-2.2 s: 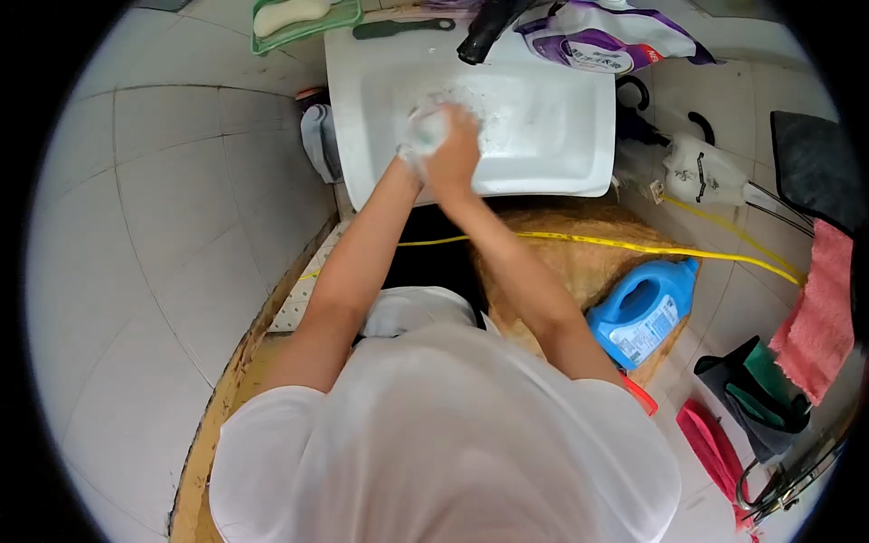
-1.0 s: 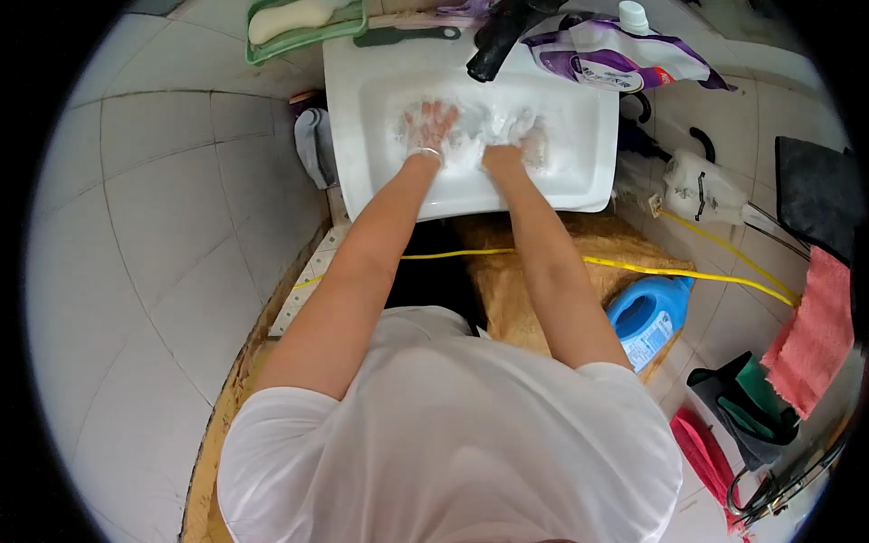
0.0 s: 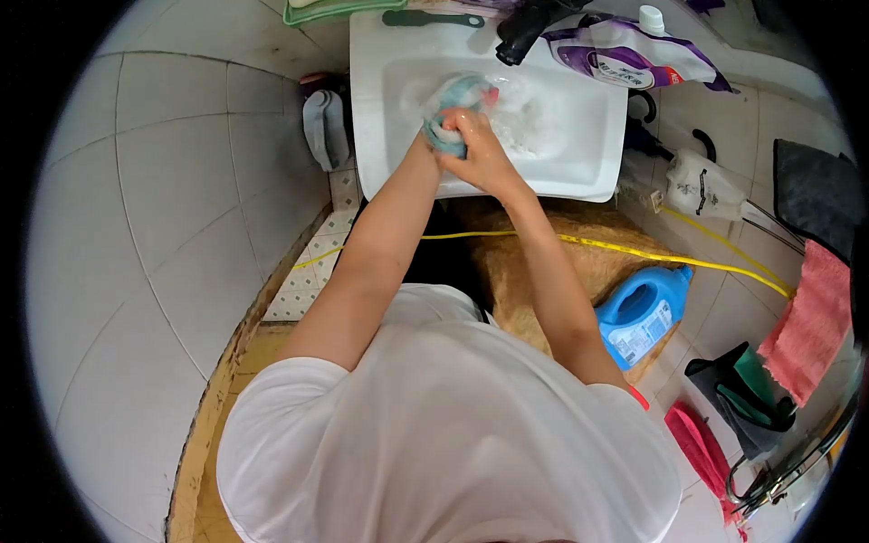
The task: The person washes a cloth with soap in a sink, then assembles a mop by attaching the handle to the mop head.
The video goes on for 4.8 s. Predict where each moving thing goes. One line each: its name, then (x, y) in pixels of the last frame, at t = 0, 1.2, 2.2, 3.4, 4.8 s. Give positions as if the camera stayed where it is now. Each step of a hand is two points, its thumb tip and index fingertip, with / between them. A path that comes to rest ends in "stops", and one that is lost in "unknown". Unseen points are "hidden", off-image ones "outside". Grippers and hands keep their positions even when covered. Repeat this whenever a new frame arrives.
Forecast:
teal and white striped cloth: (455, 111) (486, 107) (483, 123) (464, 108) (487, 111)
left hand: (469, 90)/(486, 87) (474, 97)/(453, 85) (482, 80)/(489, 88) (469, 68)/(473, 77) (473, 97)/(455, 81)
right hand: (445, 157)/(449, 128) (502, 115)/(512, 89) (490, 96)/(507, 98) (461, 125)/(463, 89) (498, 122)/(505, 100)

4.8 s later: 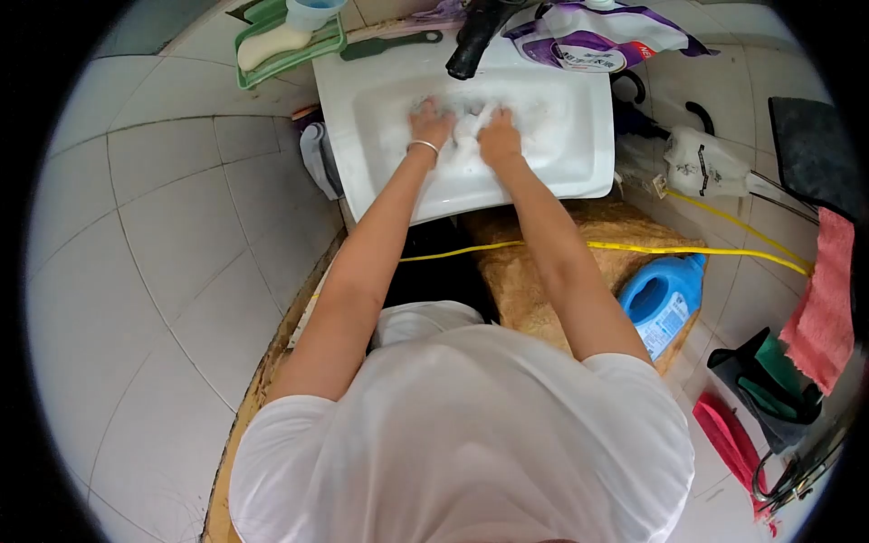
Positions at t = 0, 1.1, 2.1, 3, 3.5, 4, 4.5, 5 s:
teal and white striped cloth: (468, 122) (485, 139) (441, 122) (475, 121) (474, 115) (435, 132) (458, 119) (475, 122)
left hand: (451, 111)/(433, 97) (475, 124)/(468, 121) (438, 91)/(453, 97) (455, 116)/(444, 108) (450, 122)/(435, 106) (438, 87)/(462, 94) (464, 106)/(471, 107) (444, 132)/(437, 110)
right hand: (482, 131)/(485, 108) (507, 113)/(515, 117) (429, 152)/(438, 113) (509, 105)/(529, 102) (492, 136)/(493, 120) (420, 168)/(409, 136) (451, 118)/(469, 118) (485, 137)/(487, 120)

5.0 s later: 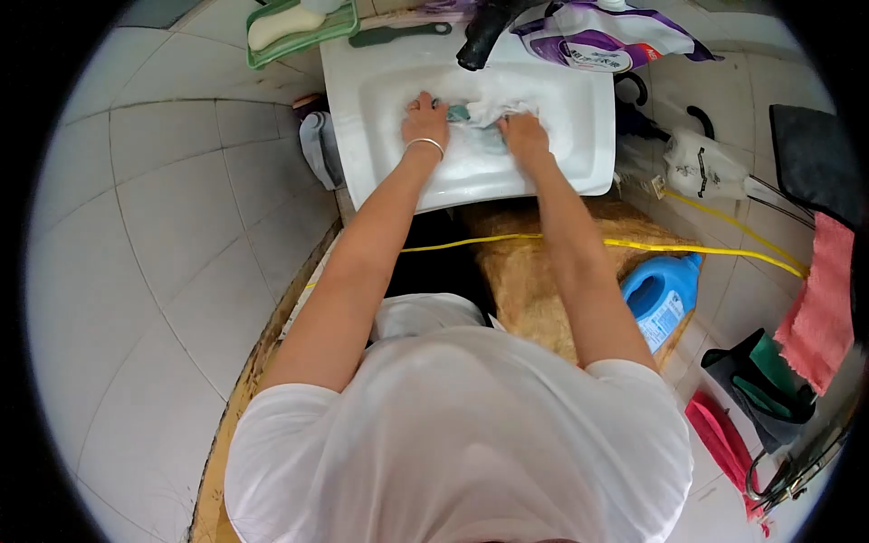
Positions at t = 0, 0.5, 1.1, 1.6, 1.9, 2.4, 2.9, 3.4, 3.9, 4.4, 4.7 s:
teal and white striped cloth: (478, 115) (455, 116) (450, 120) (469, 110) (471, 117) (452, 114) (453, 119) (482, 113) (475, 108) (472, 116) (482, 135)
left hand: (447, 124)/(441, 102) (449, 84)/(463, 91) (441, 80)/(458, 80) (446, 108)/(433, 83) (443, 112)/(438, 88) (447, 80)/(453, 83) (452, 90)/(463, 94) (454, 109)/(445, 97) (434, 108)/(439, 88) (457, 96)/(474, 124) (474, 98)/(486, 103)
right hand: (488, 130)/(490, 114) (451, 127)/(463, 99) (427, 136)/(443, 119) (487, 119)/(506, 98) (492, 142)/(497, 127) (449, 132)/(453, 96) (422, 144)/(439, 123) (518, 110)/(538, 99) (500, 124)/(508, 105) (484, 126)/(485, 99) (495, 180)/(488, 148)

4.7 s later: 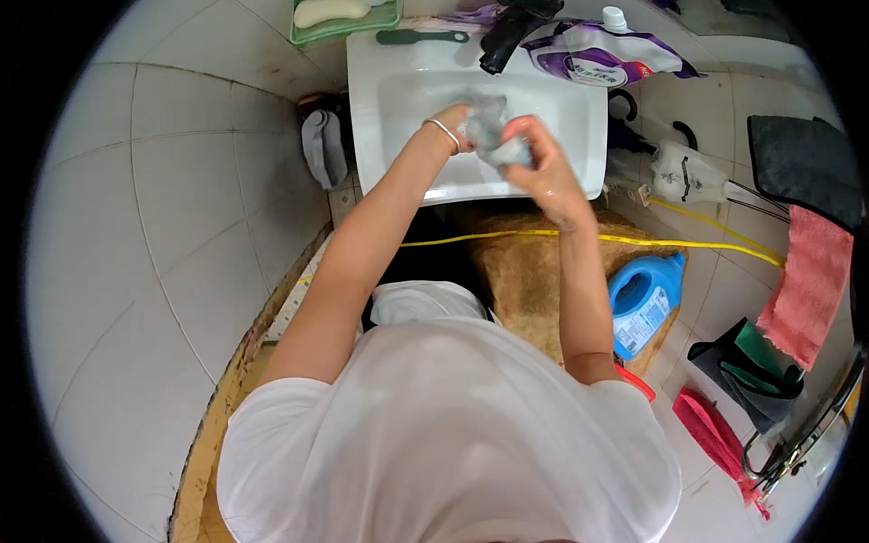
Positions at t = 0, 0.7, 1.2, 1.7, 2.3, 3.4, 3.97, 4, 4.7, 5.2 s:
teal and white striped cloth: (494, 133) (502, 130) (498, 118) (483, 119) (473, 111) (511, 80) (488, 89) (475, 86) (492, 96) (476, 93)
left hand: (485, 103)/(494, 108) (478, 104)/(501, 103) (501, 160)/(478, 133) (466, 99)/(488, 100) (495, 144)/(484, 131) (488, 95)/(479, 66) (481, 103)/(479, 78) (475, 105)/(469, 77) (455, 89)/(450, 65) (454, 82)/(464, 67)
right hand: (510, 168)/(506, 139) (525, 109)/(512, 103) (485, 101)/(504, 94) (521, 99)/(505, 95) (466, 92)/(472, 84) (526, 37)/(536, 8) (500, 77)/(493, 79) (484, 71)/(475, 74) (513, 107)/(522, 87) (471, 100)/(499, 88)

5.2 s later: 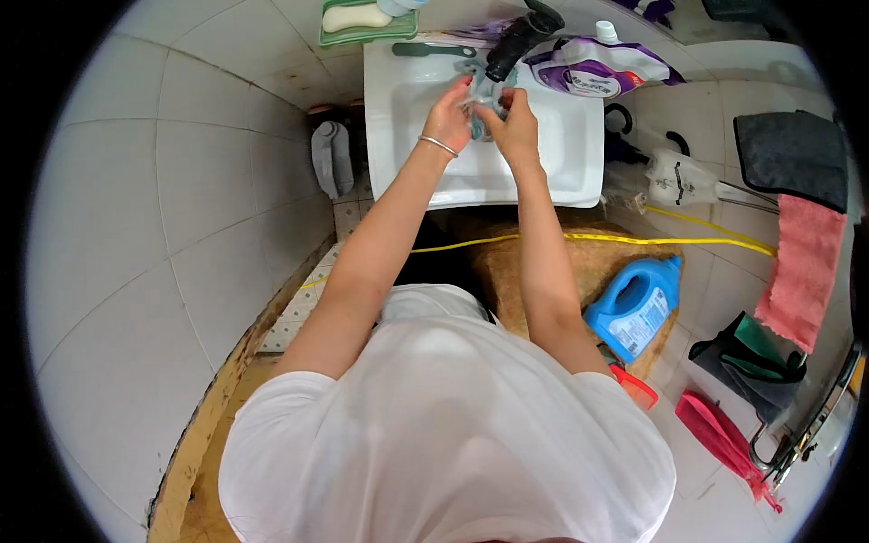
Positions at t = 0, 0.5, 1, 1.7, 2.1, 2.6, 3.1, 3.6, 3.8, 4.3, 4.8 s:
teal and white striped cloth: (483, 100) (464, 106) (475, 110) (481, 109) (473, 107) (474, 101) (476, 97) (480, 112) (488, 112) (472, 127) (470, 123)
left hand: (464, 90)/(472, 78) (456, 89)/(461, 78) (450, 92)/(468, 90) (446, 100)/(440, 79) (415, 80)/(416, 53) (440, 93)/(430, 92) (470, 72)/(481, 105) (460, 84)/(479, 99) (462, 89)/(477, 98) (466, 93)/(481, 109) (486, 132)/(487, 129)
right hand: (479, 107)/(504, 96) (479, 106)/(475, 104) (502, 105)/(503, 106) (522, 79)/(520, 80) (512, 105)/(523, 92) (527, 96)/(537, 79) (460, 114)/(483, 87) (505, 99)/(491, 95) (517, 93)/(503, 89) (475, 89)/(463, 89) (454, 95)/(450, 87)

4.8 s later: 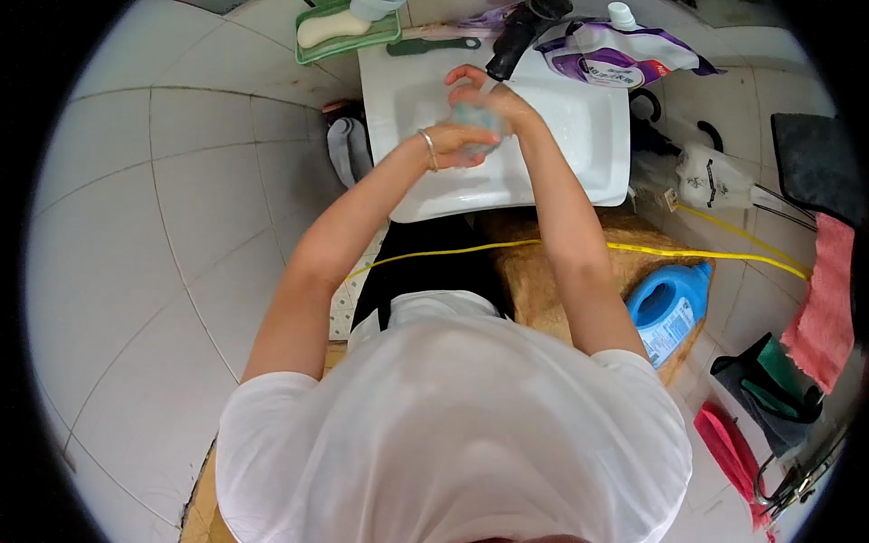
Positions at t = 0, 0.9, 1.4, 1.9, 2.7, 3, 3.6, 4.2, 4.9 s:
teal and white striped cloth: (477, 126) (471, 107) (473, 133) (487, 113) (463, 102) (458, 105) (471, 108) (415, 100) (476, 108)
left hand: (494, 135)/(497, 130) (451, 90)/(492, 102) (494, 139)/(486, 138) (479, 98)/(491, 127) (441, 91)/(481, 106) (437, 95)/(479, 110) (442, 95)/(473, 107) (397, 96)/(434, 101) (442, 85)/(462, 82)
right hand: (455, 97)/(451, 87) (512, 83)/(472, 70) (446, 94)/(447, 92) (512, 93)/(509, 96) (475, 146)/(476, 138) (480, 122)/(484, 113) (516, 123)/(513, 125) (469, 109)/(474, 113) (512, 103)/(511, 96)

